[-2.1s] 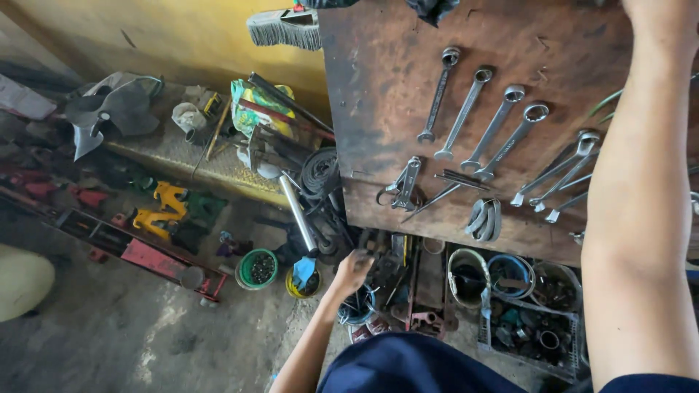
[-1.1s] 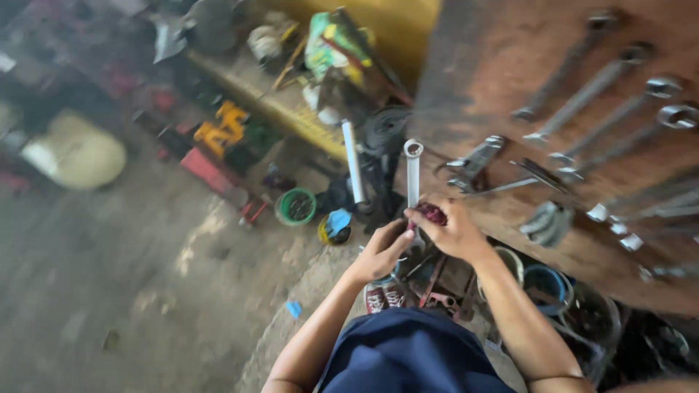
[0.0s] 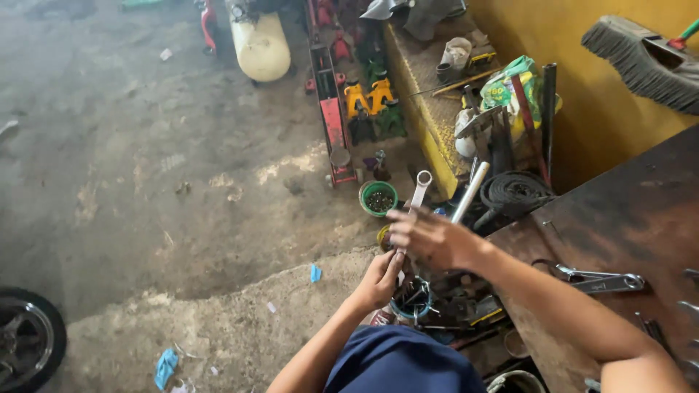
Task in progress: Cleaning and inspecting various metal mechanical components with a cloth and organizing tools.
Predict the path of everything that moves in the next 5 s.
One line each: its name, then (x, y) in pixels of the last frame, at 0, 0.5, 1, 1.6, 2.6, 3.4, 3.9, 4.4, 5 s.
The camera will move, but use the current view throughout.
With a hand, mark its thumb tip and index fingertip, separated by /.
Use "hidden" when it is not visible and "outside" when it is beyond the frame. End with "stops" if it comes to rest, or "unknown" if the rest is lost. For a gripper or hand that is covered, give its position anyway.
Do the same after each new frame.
large silver combination wrench: (411, 218) (437, 233) (472, 240) (451, 239) (499, 233) outside outside hidden hidden
dark red cloth: (453, 195) (465, 180) (493, 203) (452, 255) (491, 269) outside outside (693, 277) (480, 217)
left hand: (401, 254)/(408, 269) (424, 263)/(423, 278) (444, 264)/(446, 276) (454, 211)/(460, 209) (511, 189)/(509, 196) (552, 278)/(550, 273) (460, 282)/(455, 281) (465, 276)/(465, 273) (367, 211)/(361, 202)
right hand: (413, 239)/(395, 228) (472, 173)/(454, 174) (514, 196)/(483, 192) (438, 251)/(437, 239) (476, 278)/(488, 253) outside outside outside (471, 212)/(477, 207)

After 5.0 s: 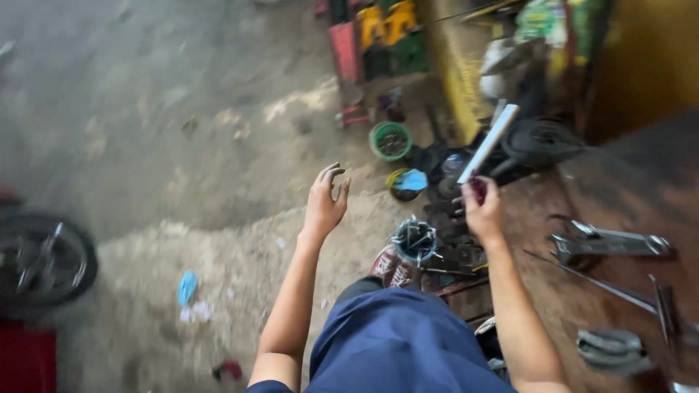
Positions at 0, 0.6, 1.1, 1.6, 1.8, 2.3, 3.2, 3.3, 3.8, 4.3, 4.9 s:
dark red cloth: (477, 191) (386, 176) (372, 148) (346, 106) (334, 85) (304, 16) outside outside outside outside outside
left hand: (348, 181)/(343, 170) (312, 185)/(306, 175) (305, 137)/(301, 128) (285, 85)/(281, 77) (278, 78)/(274, 70) (252, 15)/(247, 3) outside outside outside outside outside
right hand: (468, 185)/(476, 180) (376, 180)/(379, 173) (362, 148)/(365, 144) (338, 108)/(341, 104) (326, 87)/(329, 83) (297, 17)/(300, 8) outside outside outside outside outside

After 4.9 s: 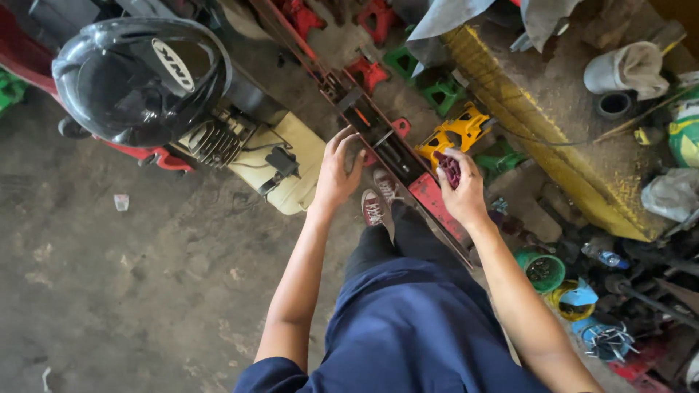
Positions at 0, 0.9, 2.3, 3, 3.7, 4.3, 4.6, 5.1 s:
dark red cloth: (449, 169) (425, 118) hidden hidden hidden hidden hidden hidden
grey toothed jack stand post: (364, 59) (364, 59) (350, 25) (386, 35) (373, 99) (359, 106) (369, 100) (371, 103)
red jack stand base: (367, 74) (367, 74) (343, 42) (379, 52) (372, 114) (357, 119) (366, 113) (367, 114)
left hand: (363, 154)/(357, 135) (346, 114)/(339, 98) (349, 66)/(341, 59) (357, 78)/(348, 70) (332, 132)/(324, 125) (333, 125)/(324, 118) (332, 119)/(324, 111) (352, 89)/(344, 83)
right hand: (438, 168)/(446, 152) (417, 118)/(421, 102) (374, 27)/(383, 17) (414, 33)/(427, 23) (391, 99)/(403, 89) (383, 98)/(390, 86) (395, 92)/(407, 82) (399, 100)/(408, 88)

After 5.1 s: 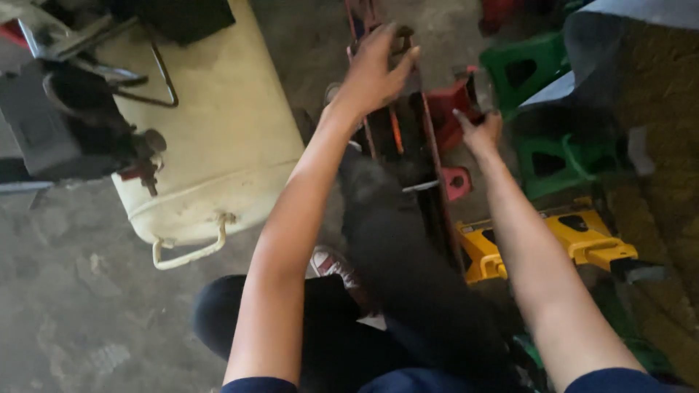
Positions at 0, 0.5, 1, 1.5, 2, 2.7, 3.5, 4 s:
grey toothed jack stand post: (481, 92) (480, 101) (476, 98) (488, 111) (487, 116) (493, 115) (524, 102) (421, 20)
red jack stand base: (450, 111) (449, 137) (454, 131) (461, 138) (455, 138) (451, 141) (468, 151) (412, 176)
left hand: (416, 51)/(407, 31) (460, 112)/(478, 80) (457, 100)/(466, 68) (462, 113)/(457, 108) (463, 116)/(463, 83) (474, 146)/(495, 83) (512, 138)/(536, 49) (440, 69)/outside
right hand: (454, 111)/(474, 102) (454, 119)/(469, 101) (491, 110)/(490, 93) (487, 109)/(488, 102) (491, 117)/(493, 110) (493, 100)/(493, 122) (520, 111)/(522, 100) (435, 126)/(456, 119)

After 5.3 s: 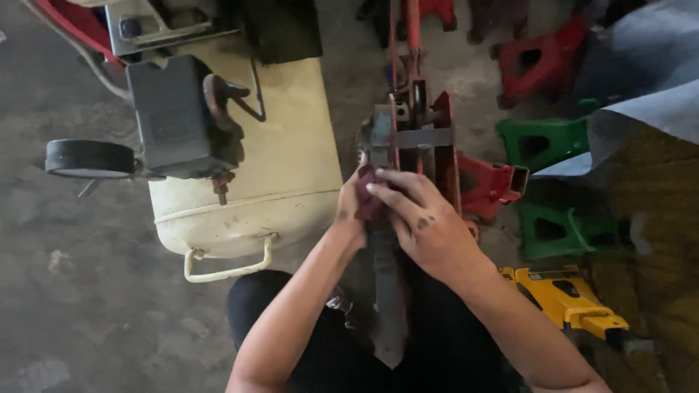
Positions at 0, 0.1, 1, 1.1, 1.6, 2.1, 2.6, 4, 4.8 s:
dark red cloth: (370, 193) (372, 187) (381, 178) (383, 151) (408, 107) (404, 153) (391, 158) (405, 167) (393, 173)
grey toothed jack stand post: (382, 224) (384, 223) (388, 209) (390, 210) (398, 198) (402, 199) (397, 191) (402, 158) (375, 159)
left hand: (360, 162)/(387, 170) (363, 171)/(390, 172) (377, 169)/(398, 169) (382, 167)/(407, 176) (390, 145)/(413, 168) (388, 154)/(418, 156) (379, 131)/(414, 127) (384, 112)/(412, 123) (356, 115)/(375, 125)
right hand: (396, 215)/(372, 183) (401, 204)/(375, 172) (402, 196)/(381, 171) (406, 165)/(389, 138) (415, 126)/(412, 92) (403, 170)/(410, 138) (396, 179)/(391, 149) (401, 175)/(406, 157) (404, 180)/(413, 165)

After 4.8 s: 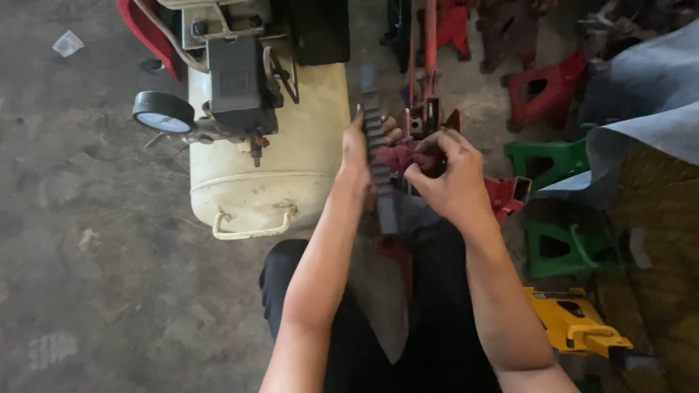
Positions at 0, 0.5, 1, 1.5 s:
dark red cloth: (402, 158) (391, 196) (403, 152) (390, 197)
grey toothed jack stand post: (378, 151) (365, 152) (384, 172) (381, 152)
left hand: (361, 107)/(380, 116) (341, 102)/(363, 122) (378, 113)/(418, 122) (360, 100)/(410, 96)
right hand: (412, 165)/(422, 150) (389, 213)/(387, 193) (401, 150)/(403, 130) (389, 223)/(381, 200)

